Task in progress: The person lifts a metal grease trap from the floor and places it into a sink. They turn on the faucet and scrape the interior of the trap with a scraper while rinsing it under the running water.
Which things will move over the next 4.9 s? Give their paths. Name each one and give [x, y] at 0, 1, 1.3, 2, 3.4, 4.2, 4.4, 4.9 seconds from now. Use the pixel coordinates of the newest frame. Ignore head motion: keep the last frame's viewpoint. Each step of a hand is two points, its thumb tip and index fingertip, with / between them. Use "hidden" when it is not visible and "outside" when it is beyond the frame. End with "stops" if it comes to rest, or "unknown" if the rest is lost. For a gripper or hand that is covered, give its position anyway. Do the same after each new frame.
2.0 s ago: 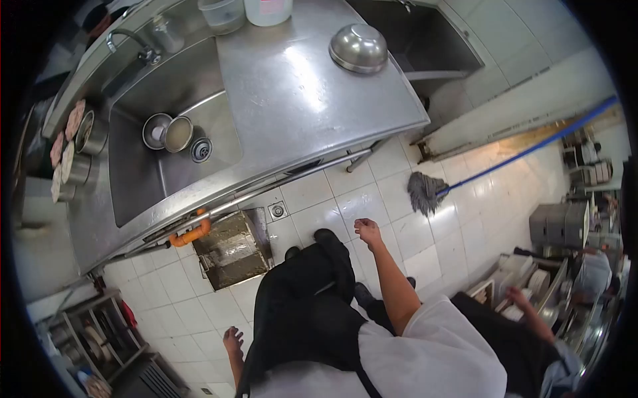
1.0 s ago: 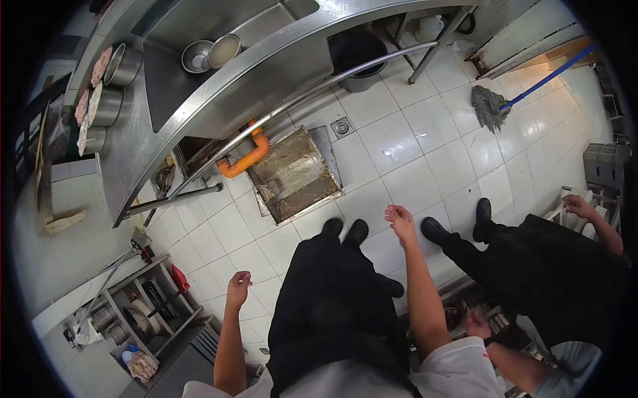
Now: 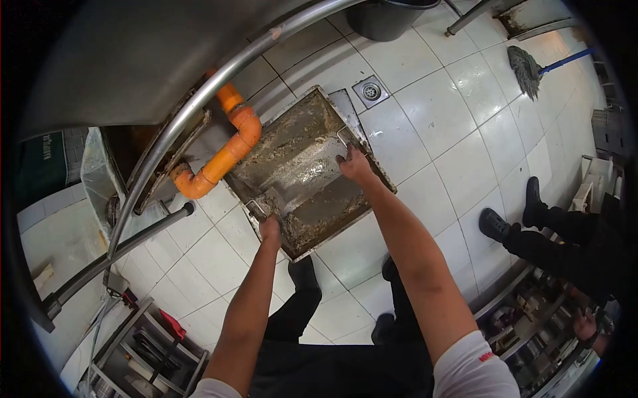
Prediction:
metal grease trap: [307, 174] [329, 199] [375, 216] hidden hidden hidden hidden hidden
left hand: [271, 211]/[274, 211] [284, 218]/[283, 224] [315, 242]/[313, 251] unknown
right hand: [338, 157]/[351, 145] [376, 174]/[388, 181] [445, 192]/[446, 204] unknown

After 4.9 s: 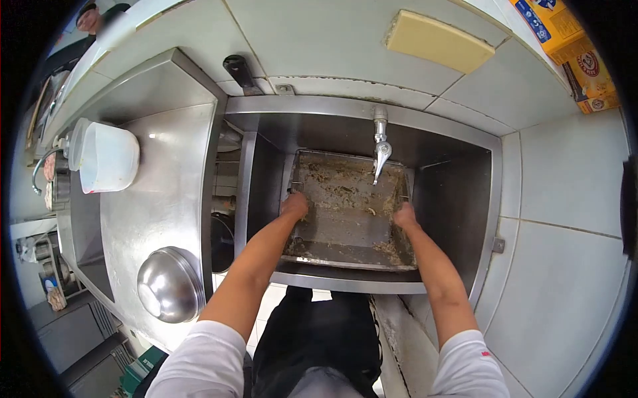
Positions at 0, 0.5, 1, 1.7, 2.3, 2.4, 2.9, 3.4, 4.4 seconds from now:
left hand: [301, 203]/[298, 199] [306, 218]/[301, 208] [330, 227]/[324, 216] [348, 192]/[348, 190] [366, 177]/[376, 174] [354, 186]/[363, 186] [327, 187]/[335, 184] [367, 184]/[376, 186] [371, 173]/[365, 172]
right hand: [397, 210]/[401, 204] [392, 217]/[397, 209] [368, 192]/[393, 169] [398, 192]/[398, 167] [415, 202]/[409, 197] [399, 210]/[394, 209] [374, 179]/[369, 173] [375, 169]/[369, 163] [378, 183]/[365, 174]

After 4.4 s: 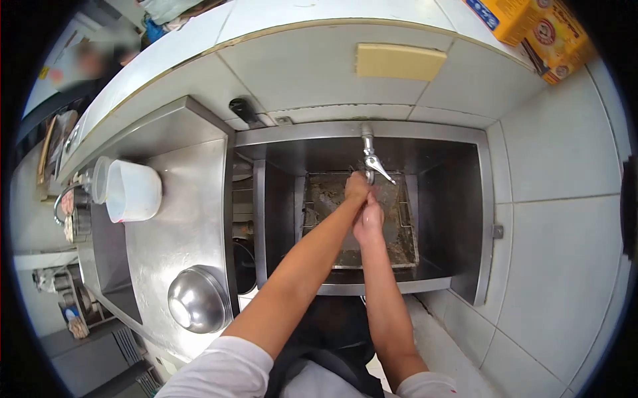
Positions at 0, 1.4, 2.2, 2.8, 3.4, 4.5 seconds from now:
black-handled scraper: [247, 114] [247, 114] [247, 114] [247, 114] [247, 114] [301, 155]
left hand: [370, 181]/[365, 181] [371, 179]/[380, 181] [361, 190]/[365, 187] [317, 223]/[325, 224] [358, 184]/[364, 180] [280, 267]/[286, 262]
right hand: [375, 188]/[362, 183] [379, 189]/[376, 178] [368, 178]/[361, 183] [366, 174]/[357, 172] [369, 185]/[362, 180] [255, 172]/[269, 171]

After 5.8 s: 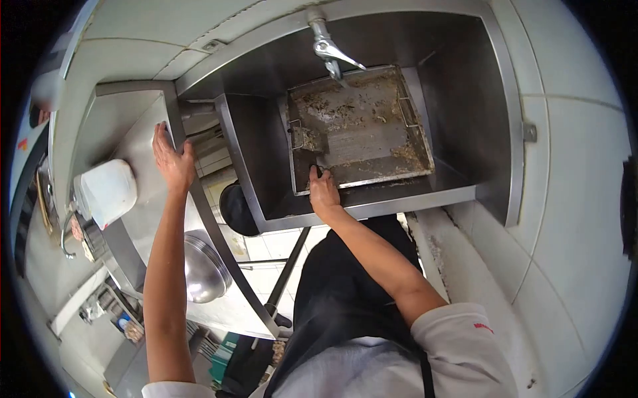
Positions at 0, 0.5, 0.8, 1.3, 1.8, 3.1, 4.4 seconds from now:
black-handled scraper: [316, 167] [316, 146] [307, 162] [313, 151] [313, 143] [316, 156] [304, 153]
right hand: [318, 183]/[316, 165] [312, 167]/[314, 152] [313, 177]/[312, 160] [319, 169]/[312, 151] [318, 164]/[317, 145] [325, 164]/[317, 155] [317, 162]/[314, 160]

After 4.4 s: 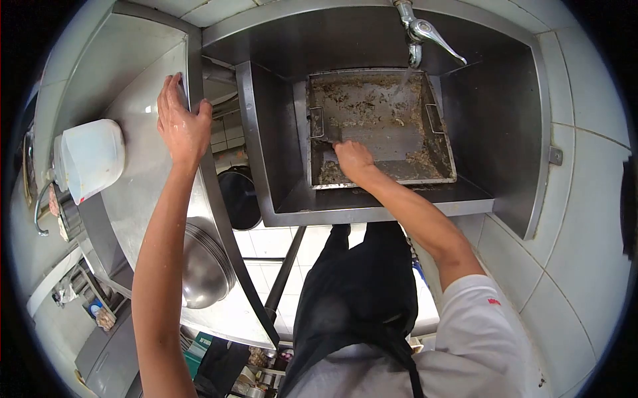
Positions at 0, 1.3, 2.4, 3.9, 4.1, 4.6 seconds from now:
black-handled scraper: [328, 143] [381, 162] [336, 164] [332, 139] [332, 152] [332, 151]
left hand: [201, 99]/[179, 74] [202, 93]/[185, 67] [205, 92]/[185, 64] [213, 88]/[193, 58] [216, 86]/[196, 55] unknown
right hand: [345, 154]/[341, 152] [398, 151]/[395, 151] [343, 160]/[343, 171] [337, 133]/[340, 138] [336, 148]/[338, 154] [337, 155]/[339, 162]

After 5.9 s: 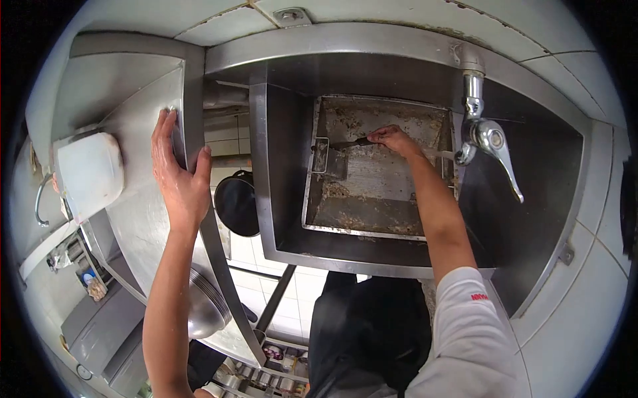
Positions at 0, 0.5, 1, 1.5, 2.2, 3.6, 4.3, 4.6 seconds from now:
black-handled scraper: [352, 143] [354, 142] [345, 144] [346, 154] [335, 124] [403, 133] [427, 145] [412, 183]
left hand: [202, 150]/[175, 112] [207, 149]/[183, 109] [206, 149]/[181, 108] [208, 149]/[184, 107] [209, 148]/[189, 107] [211, 149]/[189, 111] [212, 150]/[190, 110] [206, 149]/[184, 114]
right hand: [368, 137]/[368, 138] [369, 152]/[366, 154] [358, 149]/[357, 155] [354, 152]/[355, 158] [340, 135]/[341, 138] [401, 144]/[392, 155] [427, 150]/[419, 150] [422, 188]/[422, 193]

